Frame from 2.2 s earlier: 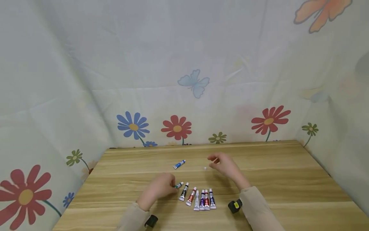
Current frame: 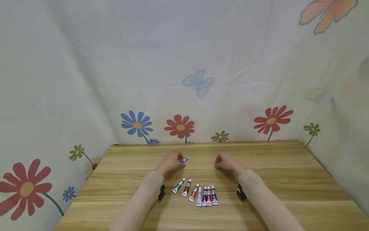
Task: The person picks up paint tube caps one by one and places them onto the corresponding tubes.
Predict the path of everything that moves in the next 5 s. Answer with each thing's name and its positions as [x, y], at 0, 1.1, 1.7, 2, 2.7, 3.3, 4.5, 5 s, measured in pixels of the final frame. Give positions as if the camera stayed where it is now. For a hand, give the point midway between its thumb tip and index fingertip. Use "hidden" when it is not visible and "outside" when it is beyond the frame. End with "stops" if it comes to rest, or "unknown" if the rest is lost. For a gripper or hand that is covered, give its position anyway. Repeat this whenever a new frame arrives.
blue paint tube: [183, 160] [180, 154] [169, 136] [177, 139] [192, 152] [196, 158] [201, 161] [199, 162]
small white tube cap: hidden hidden [235, 142] [224, 143] [211, 153] [208, 157] [211, 159] [209, 160]
left hand: [181, 160] [177, 154] [167, 137] [175, 139] [191, 152] [195, 158] [200, 161] [198, 161]
right hand: [211, 164] [224, 162] [230, 141] [219, 143] [208, 153] [205, 156] [207, 158] [206, 159]

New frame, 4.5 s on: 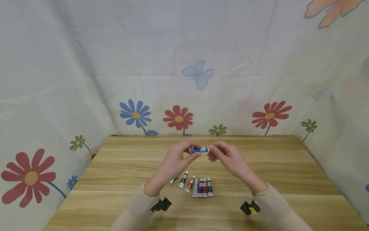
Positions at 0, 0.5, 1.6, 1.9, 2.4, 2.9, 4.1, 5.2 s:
blue paint tube: [199, 150] [197, 151] [199, 154] [201, 155] [203, 155] [202, 155] [204, 155] [217, 162]
left hand: [198, 151] [196, 151] [198, 153] [199, 155] [195, 153] [196, 155] [200, 155] [210, 168]
right hand: [205, 148] [204, 149] [205, 154] [207, 157] [208, 154] [206, 155] [209, 152] [215, 152]

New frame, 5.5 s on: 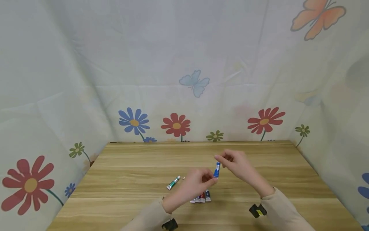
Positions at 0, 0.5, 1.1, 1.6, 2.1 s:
blue paint tube: [217, 170] [220, 183] [220, 191] stops
left hand: [213, 180] [215, 191] [213, 195] [210, 195] [210, 195]
right hand: [213, 159] [214, 171] [214, 178] [212, 180] [211, 180]

